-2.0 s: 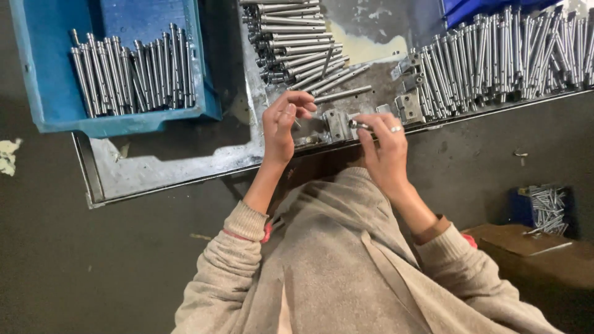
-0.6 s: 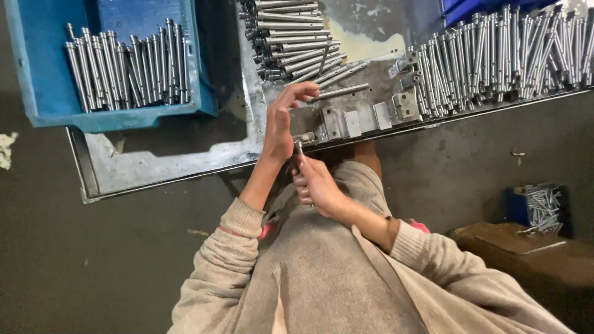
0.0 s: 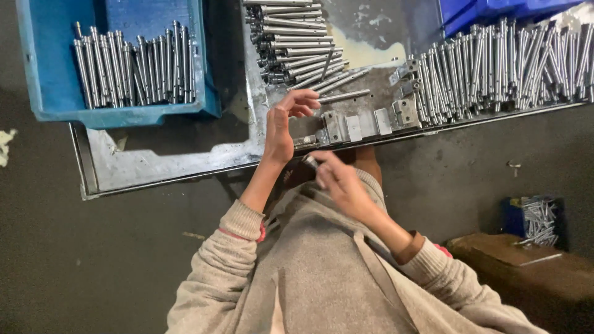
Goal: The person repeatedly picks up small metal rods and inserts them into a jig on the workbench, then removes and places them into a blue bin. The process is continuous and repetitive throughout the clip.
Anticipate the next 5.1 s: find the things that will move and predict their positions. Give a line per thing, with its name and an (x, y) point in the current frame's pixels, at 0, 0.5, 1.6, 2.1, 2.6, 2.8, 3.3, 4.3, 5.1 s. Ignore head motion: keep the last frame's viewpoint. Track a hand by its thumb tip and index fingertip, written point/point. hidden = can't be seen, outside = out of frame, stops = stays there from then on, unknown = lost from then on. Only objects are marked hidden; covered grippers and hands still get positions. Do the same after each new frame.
bunch of steel tubes: hidden hidden hidden (125, 57) (140, 56) (139, 49) (129, 24) (259, 111) (257, 115)
steel tube: (327, 173) (368, 125) (443, 82) hidden hidden hidden hidden hidden hidden
left hand: (277, 104)/(319, 94) (290, 102)/(322, 100) (117, 41)/(53, 43) (148, 73)/(103, 54) (147, 63)/(133, 54) (169, 57)/(135, 50) (156, 31)/(107, 23) (277, 107)/(266, 93) (280, 119)/(272, 109)
right hand: (325, 168)/(311, 157) (345, 133)/(345, 124) (442, 83)/(443, 74) unknown

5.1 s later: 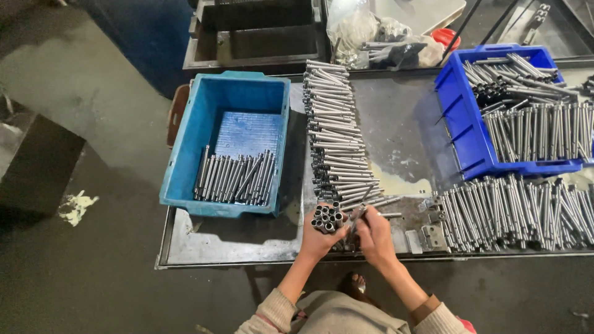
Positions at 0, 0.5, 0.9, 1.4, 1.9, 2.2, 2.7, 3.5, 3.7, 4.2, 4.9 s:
bunch of steel tubes: (328, 218) (330, 231) (329, 228) (325, 222) (332, 225) (346, 235) (329, 229) (331, 236) (330, 235) (325, 231) (321, 227)
steel tube: (355, 221) (333, 290) (340, 295) (346, 286) (404, 251) (390, 257) (388, 260) (379, 262) (372, 260) (376, 263) (397, 277)
left hand: (346, 225)/(341, 216) (347, 244)/(342, 223) (346, 239)/(341, 223) (346, 233)/(338, 222) (347, 231)/(342, 216) (355, 240)/(353, 223) (344, 232)/(338, 220) (345, 245)/(337, 225) (344, 244)/(336, 222) (340, 238)/(332, 220) (336, 229)/(329, 218)
right hand: (358, 219)/(352, 218) (335, 258)/(323, 274) (340, 267)/(330, 282) (344, 273)/(337, 288) (389, 252)/(388, 245) (375, 260)/(377, 259) (369, 261)/(374, 255) (359, 269)/(363, 264) (355, 269)/(353, 268) (359, 270)/(356, 268) (391, 278)/(385, 266)

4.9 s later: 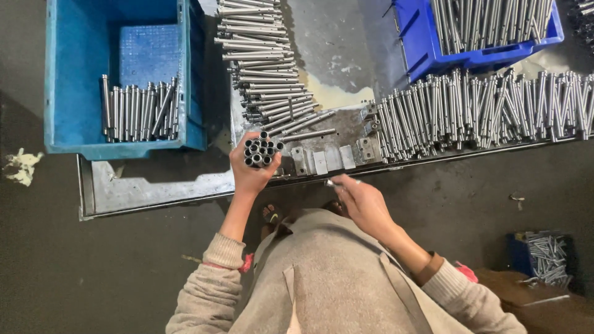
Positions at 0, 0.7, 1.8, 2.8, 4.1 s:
bunch of steel tubes: (260, 151) (251, 148) (253, 136) (257, 145) (260, 156)
steel tube: (345, 191) (354, 170) hidden hidden hidden
steel tube: hidden hidden (291, 194) (285, 205) hidden
left hand: (278, 152)/(268, 140) (274, 147)/(262, 139) (276, 138)/(267, 128) (274, 148)/(267, 134) (286, 159)/(278, 146)
right hand: (339, 193)/(334, 182) (334, 173)/(334, 171) (288, 172)/(280, 184) (279, 199)/(273, 193) (284, 153)/(283, 154)

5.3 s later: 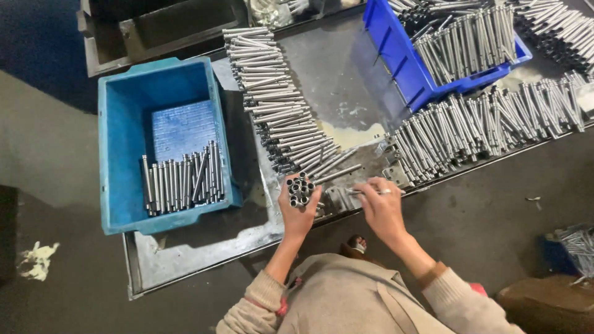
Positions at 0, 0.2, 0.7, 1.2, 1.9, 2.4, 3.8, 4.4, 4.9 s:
bunch of steel tubes: (300, 189) (300, 190) (296, 194) (296, 200) (311, 188) (312, 190) (314, 185) (309, 182) (332, 180)
steel tube: (369, 192) (366, 195) (367, 188) (437, 132) hidden hidden hidden hidden hidden
steel tube: hidden hidden hidden hidden (342, 246) (338, 243) (380, 180) (447, 123) hidden
left hand: (317, 185)/(311, 181) (321, 186)/(311, 180) (316, 186)/(307, 183) (318, 187)/(308, 183) (325, 180)/(319, 174) (329, 184)/(322, 178) (329, 177)/(327, 174) (326, 169)/(324, 169) (351, 173)/(344, 168)
right hand: (361, 195)/(357, 189) (353, 201)/(353, 198) (350, 197)/(350, 193) (415, 137)/(437, 110) (331, 224)/(326, 240) (329, 216)/(327, 233) (361, 188)/(361, 185) (430, 122)/(452, 97) (344, 180)/(333, 173)

